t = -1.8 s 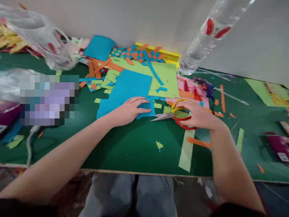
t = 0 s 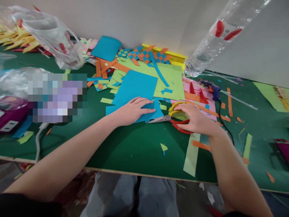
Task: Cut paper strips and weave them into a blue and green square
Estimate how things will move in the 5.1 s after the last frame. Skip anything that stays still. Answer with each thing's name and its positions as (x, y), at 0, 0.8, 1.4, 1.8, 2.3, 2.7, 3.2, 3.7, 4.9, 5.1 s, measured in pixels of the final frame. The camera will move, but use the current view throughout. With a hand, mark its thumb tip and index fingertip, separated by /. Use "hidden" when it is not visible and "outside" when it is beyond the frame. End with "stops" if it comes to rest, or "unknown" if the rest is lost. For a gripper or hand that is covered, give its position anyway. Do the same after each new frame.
scissors with red and yellow handles: (171, 118) (166, 121) (164, 122) (168, 121) (169, 119) (166, 117) (166, 117) (166, 119) (170, 119) (170, 118)
long blue paper strip: (135, 118) (135, 118) (135, 119) (137, 118) (140, 116) (140, 115) (137, 117) (137, 117) (144, 115) (144, 116)
left hand: (143, 111)/(154, 111) (142, 111)/(154, 111) (146, 114)/(156, 111) (144, 111)/(149, 114) (142, 110)/(153, 110) (144, 109)/(153, 108) (140, 110)/(153, 112) (140, 109)/(153, 111) (143, 110)/(156, 108) (144, 109)/(151, 106)
right hand: (177, 124)/(172, 113) (172, 128)/(168, 116) (171, 129)/(166, 118) (174, 127)/(169, 116) (175, 125)/(171, 114) (172, 123)/(170, 112) (172, 124)/(169, 113) (173, 125)/(169, 115) (177, 126)/(172, 114) (176, 125)/(172, 114)

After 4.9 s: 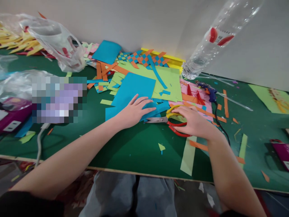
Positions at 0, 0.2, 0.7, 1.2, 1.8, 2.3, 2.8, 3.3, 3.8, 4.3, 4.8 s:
scissors with red and yellow handles: (168, 120) (168, 119) (163, 119) (161, 121) (157, 123) (153, 126) (150, 129) (156, 137) (185, 101) stops
long blue paper strip: (143, 116) (142, 117) (142, 117) (142, 118) (142, 118) (143, 118) (143, 118) (142, 116) (141, 113) (141, 110) (138, 104)
left hand: (142, 111)/(154, 109) (143, 110)/(150, 108) (141, 111)/(152, 111) (141, 111)/(152, 111) (142, 112)/(152, 111) (142, 112)/(152, 111) (141, 112)/(152, 111) (144, 111)/(151, 106) (144, 118)/(145, 107) (142, 116)/(142, 111) (137, 104)/(136, 110)
right hand: (174, 126)/(170, 115) (174, 126)/(170, 115) (169, 126)/(167, 114) (168, 128)/(165, 117) (163, 130)/(160, 120) (158, 134)/(157, 123) (156, 136)/(155, 124) (164, 141)/(159, 130) (184, 108)/(192, 100) (187, 106)/(195, 98) (182, 106)/(181, 100)

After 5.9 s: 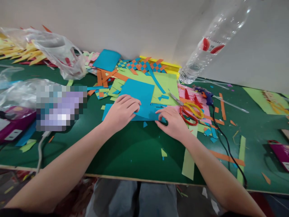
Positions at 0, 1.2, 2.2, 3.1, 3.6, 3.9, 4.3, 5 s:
long blue paper strip: (138, 113) (140, 115) (140, 115) (141, 116) (143, 115) (140, 113) (141, 114) (142, 120)
left hand: (134, 109)/(136, 114) (143, 121)/(148, 110) (137, 112)/(143, 113) (140, 115)/(146, 111) (142, 114)/(151, 109) (140, 112)/(146, 109) (140, 113)/(142, 115) (149, 121)/(146, 121)
right hand: (157, 121)/(160, 123) (158, 120)/(156, 118) (155, 123)/(156, 113) (156, 121)/(154, 118) (157, 116)/(161, 128) (154, 122)/(158, 108) (159, 117)/(157, 115) (152, 125)/(152, 122)

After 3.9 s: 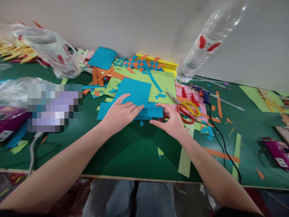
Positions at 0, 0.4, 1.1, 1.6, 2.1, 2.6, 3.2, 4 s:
long blue paper strip: (136, 112) (137, 112) (139, 119) (139, 118) (147, 111) (157, 108) (171, 112) (175, 116)
left hand: (136, 111)/(143, 107) (136, 111)/(138, 114) (145, 120)/(143, 120) (145, 120)/(142, 121) (140, 116)/(137, 117) (142, 115)/(139, 118) (147, 120)/(144, 124) (147, 120)/(144, 127)
right hand: (151, 121)/(155, 106) (155, 116)/(153, 114) (148, 123)/(148, 121) (150, 120)/(150, 121) (166, 106)/(168, 106) (183, 97)/(188, 105) (153, 115)/(155, 118) (150, 119)/(151, 122)

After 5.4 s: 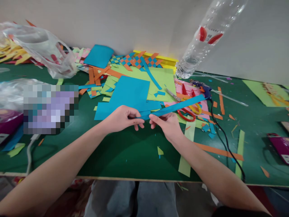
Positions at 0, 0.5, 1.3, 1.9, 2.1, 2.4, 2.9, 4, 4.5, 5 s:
long blue paper strip: (170, 109) (174, 107) (174, 103) (161, 106) (156, 106) (145, 99) (121, 97) (114, 100) (121, 99) (142, 99)
left hand: (145, 122)/(141, 126) (146, 122)/(142, 125) (147, 121)/(143, 124) (142, 117)/(137, 125) (138, 113)/(130, 121) (128, 99)/(123, 107) (128, 95)/(128, 93) (144, 111)/(139, 112) (136, 104)/(131, 105) (128, 97)/(124, 99)
right hand: (150, 115)/(151, 119) (152, 113)/(152, 119) (155, 110)/(155, 119) (168, 101)/(169, 111) (174, 97)/(176, 105) (175, 97)/(176, 104) (151, 115)/(150, 115) (150, 117)/(148, 119) (151, 116)/(152, 118) (173, 98)/(178, 104)

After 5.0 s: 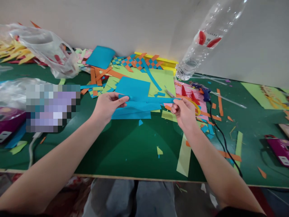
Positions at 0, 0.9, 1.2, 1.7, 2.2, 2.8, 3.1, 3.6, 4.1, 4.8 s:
scissors with red and yellow handles: (181, 104) (181, 104) (181, 104) (181, 104) (181, 104) (181, 103) (182, 101) (191, 99) (170, 120) (168, 122)
long blue paper strip: (142, 99) (149, 106) (143, 98) (131, 116) (125, 122) (123, 125) (121, 125) (118, 123) stops
left hand: (129, 97)/(124, 99) (136, 114)/(133, 116) (126, 96)/(125, 98) (120, 93)/(116, 83) (143, 120)/(146, 117) (144, 127)/(145, 120) (142, 124)/(143, 117) (138, 111)/(141, 104) (143, 117)/(146, 108) (142, 119)/(147, 119)
right hand: (173, 99)/(177, 105) (175, 95)/(174, 101) (172, 98)/(170, 103) (158, 110)/(164, 121) (189, 96)/(187, 97) (181, 110)/(187, 107) (185, 110)/(190, 105) (187, 111)/(193, 98) (175, 129)/(172, 115) (174, 128)/(169, 115)

